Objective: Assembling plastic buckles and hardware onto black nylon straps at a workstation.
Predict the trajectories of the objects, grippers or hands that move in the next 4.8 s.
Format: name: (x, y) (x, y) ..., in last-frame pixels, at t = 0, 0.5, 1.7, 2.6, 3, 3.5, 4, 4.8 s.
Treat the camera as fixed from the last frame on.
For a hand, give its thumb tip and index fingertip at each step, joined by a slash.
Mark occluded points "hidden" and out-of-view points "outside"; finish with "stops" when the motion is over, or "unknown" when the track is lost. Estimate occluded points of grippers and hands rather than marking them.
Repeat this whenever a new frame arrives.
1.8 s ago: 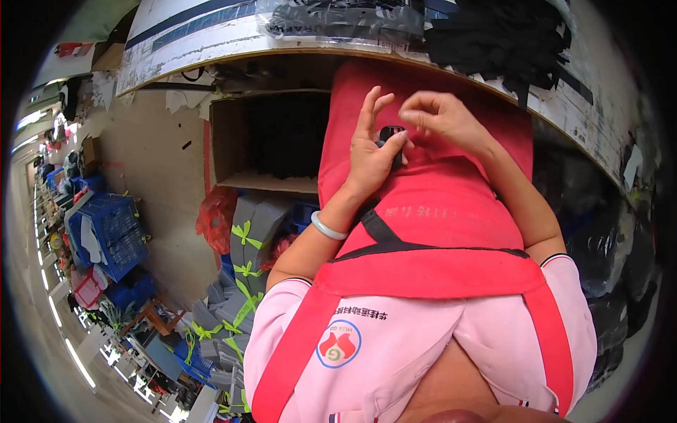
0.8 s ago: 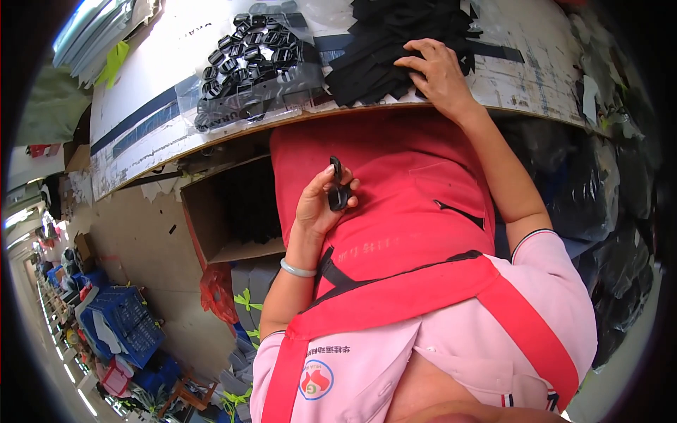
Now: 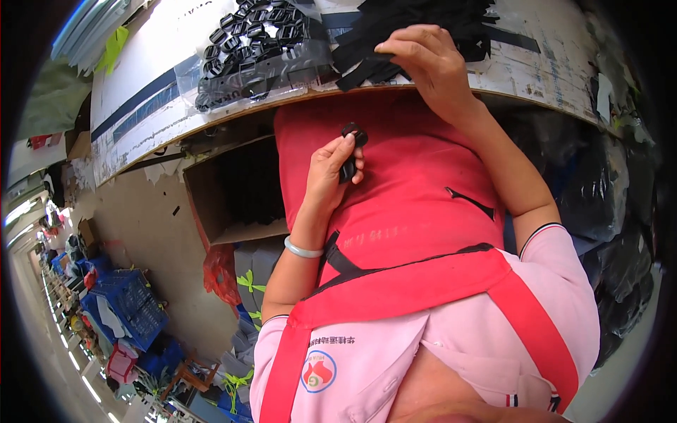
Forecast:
handful of black plastic buckles: (349, 157) (338, 152) (345, 157) (333, 168) (320, 184) (288, 173) (327, 155) (338, 165)
black nylon strap: (387, 58) (394, 157) (361, 130) (363, 157) (353, 158) hidden hidden hidden
black nylon strap: hidden hidden hidden hidden hidden hidden (371, 141) (379, 166)
left hand: (348, 136)/(360, 140) (357, 140)/(357, 135) (344, 129)/(354, 125) (360, 158)/(361, 150) (347, 178)/(350, 169) (281, 165)/(281, 148) (316, 132)/(329, 138) (328, 136)/(339, 142)
right hand: (395, 60)/(384, 49) (365, 129)/(370, 135) (374, 125)/(368, 123) (369, 139)/(367, 143) (358, 141)/(358, 134) (418, 31)/(410, 23) (363, 131)/(359, 123) (353, 146)/(353, 149)

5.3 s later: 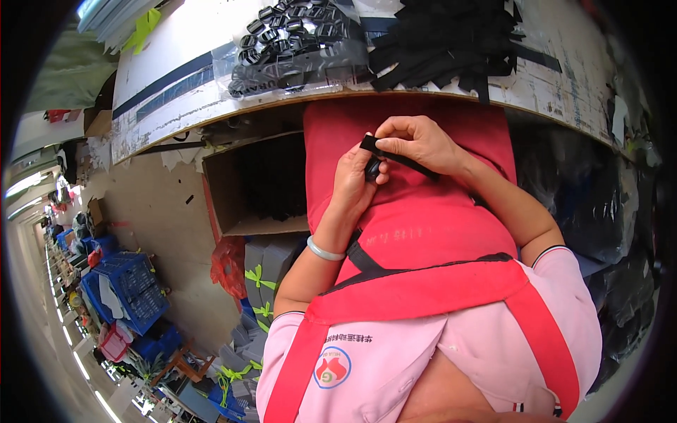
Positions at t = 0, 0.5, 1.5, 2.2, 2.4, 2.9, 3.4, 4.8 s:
handful of black plastic buckles: (371, 167) (366, 150) (353, 153) (356, 173) (355, 174) (277, 186) (354, 152) (349, 149)
black nylon strap: (402, 160) (384, 141) (380, 141) (387, 151) (386, 152) hidden hidden hidden
black nylon strap: hidden hidden hidden hidden hidden hidden (397, 135) (435, 151)
left hand: (370, 143)/(381, 150) (360, 127)/(367, 124) (376, 140)/(372, 130) (379, 161)/(383, 150) (379, 164)/(385, 154) (276, 179)/(273, 164) (348, 139)/(356, 137) (343, 130)/(355, 134)
right hand: (381, 143)/(374, 142) (389, 134)/(397, 138) (385, 139)/(390, 143) (391, 128)/(390, 132) (388, 131)/(390, 127) (419, 41)/(414, 28) (379, 125)/(378, 116) (401, 117)/(398, 119)

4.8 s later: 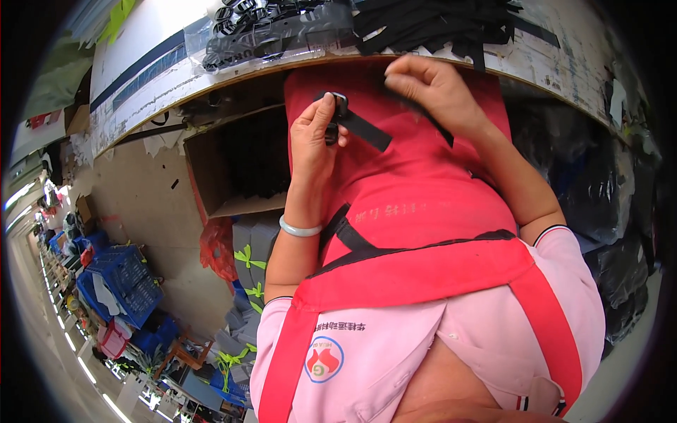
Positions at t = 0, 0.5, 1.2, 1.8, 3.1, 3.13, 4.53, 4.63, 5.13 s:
handful of black plastic buckles: (334, 118) (343, 127) (349, 135) (354, 138) hidden hidden hidden hidden (332, 129)
black nylon strap: (428, 118) (393, 128) (396, 139) (395, 137) (371, 111) (371, 112) (325, 75) (271, 129) hidden
black nylon strap: (365, 130) (359, 151) (350, 168) (349, 164) (345, 121) (345, 121) (343, 138) (345, 135) (388, 83)
left hand: (327, 98)/(341, 102) (334, 99)/(349, 107) (338, 101)/(354, 112) (349, 103)/(362, 115) (361, 110)/(358, 96) (361, 110)/(357, 97) (351, 124)/(357, 112) (354, 126)/(364, 116) (331, 122)/(334, 101)
right hand: (392, 82)/(388, 84) (376, 113)/(374, 115) (368, 118)/(366, 122) (363, 115)/(363, 119) (374, 102)/(379, 107) (373, 102)/(378, 107) (345, 70)/(340, 56) (322, 87)/(314, 63) (388, 64)/(384, 68)

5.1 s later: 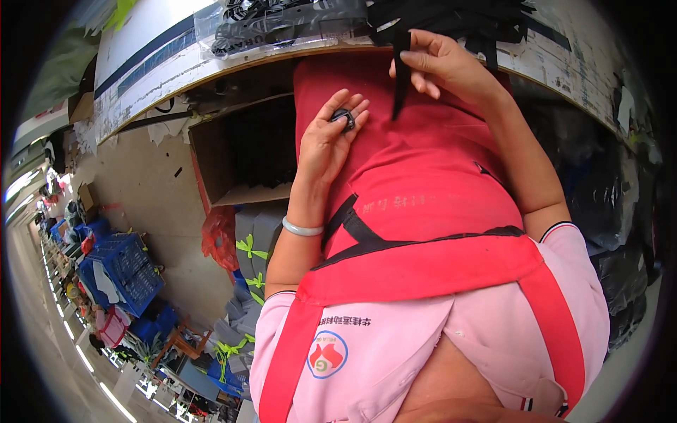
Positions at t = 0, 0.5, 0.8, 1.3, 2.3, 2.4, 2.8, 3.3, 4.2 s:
handful of black plastic buckles: (342, 118) (362, 109) (348, 98) (361, 94) (363, 91) (362, 88) (370, 91) (372, 95) (356, 104)
black nylon strap: (401, 74) (393, 113) (394, 111) (393, 118) (386, 117) (382, 104) (385, 109) (381, 102) (373, 116)
left hand: (342, 111)/(344, 91) (368, 116)/(366, 110) (352, 103)/(349, 99) (366, 104)/(361, 91) (353, 94)/(361, 88) (356, 92)/(363, 87) (366, 98)/(365, 87) (376, 112)/(376, 102) (358, 103)/(352, 101)
right hand: (402, 55)/(398, 59) (381, 98)/(376, 99) (381, 96)/(377, 98) (377, 92)/(377, 100) (376, 90)/(370, 88) (381, 87)/(375, 82) (383, 95)/(390, 102) (386, 88)/(374, 89) (377, 123)/(376, 117)

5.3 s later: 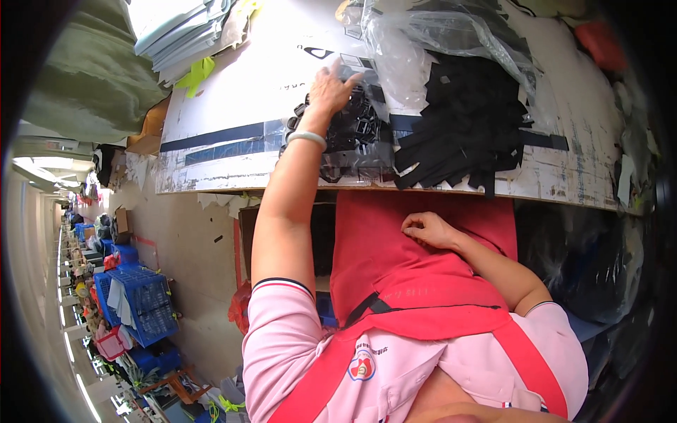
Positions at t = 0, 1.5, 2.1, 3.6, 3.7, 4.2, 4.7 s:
handful of black plastic buckles: (332, 108) (403, 255) (396, 233) (389, 230) (391, 231) (390, 237) (387, 240)
left hand: (362, 78)/(337, 61) (395, 214)/(420, 233) (399, 219)/(404, 220) (400, 224)/(398, 219) (401, 225)/(399, 220) (398, 228)/(400, 221) (390, 215)/(399, 216)
right hand: (407, 231)/(404, 232) (405, 242)/(406, 242) (413, 217)/(415, 216) (411, 205)/(408, 204) (413, 204)/(409, 200) (410, 212)/(405, 217) (406, 224)/(404, 216)

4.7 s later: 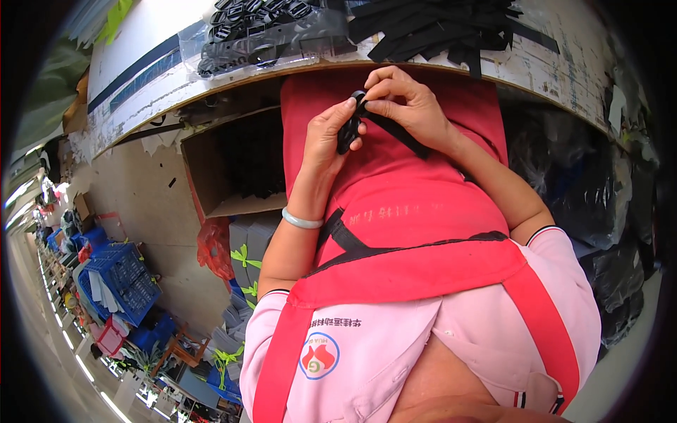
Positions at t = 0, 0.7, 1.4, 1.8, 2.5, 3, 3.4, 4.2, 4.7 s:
handful of black plastic buckles: (348, 131) (340, 124) (341, 136) (349, 145) (356, 148) (355, 137) (357, 137) (341, 122) (352, 131)
black nylon strap: (394, 129) (367, 106) (376, 133) hidden hidden hidden hidden hidden hidden
black nylon strap: hidden hidden hidden hidden hidden (392, 39) (411, 125) (397, 128) (371, 108)
left hand: (348, 100)/(359, 101) (361, 109)/(360, 97) (370, 127)/(370, 118) (334, 114)/(351, 105) (341, 112)/(370, 133) (345, 109)/(363, 112) (359, 108)/(367, 107) (358, 113)/(360, 103) (351, 99)/(356, 94)
right hand: (371, 104)/(367, 96) (376, 97)/(374, 96) (375, 106)/(373, 110) (325, 84)/(316, 79) (382, 120)/(375, 111) (403, 54)/(405, 47) (387, 93)/(385, 97) (376, 92)/(367, 95) (378, 93)/(378, 96)

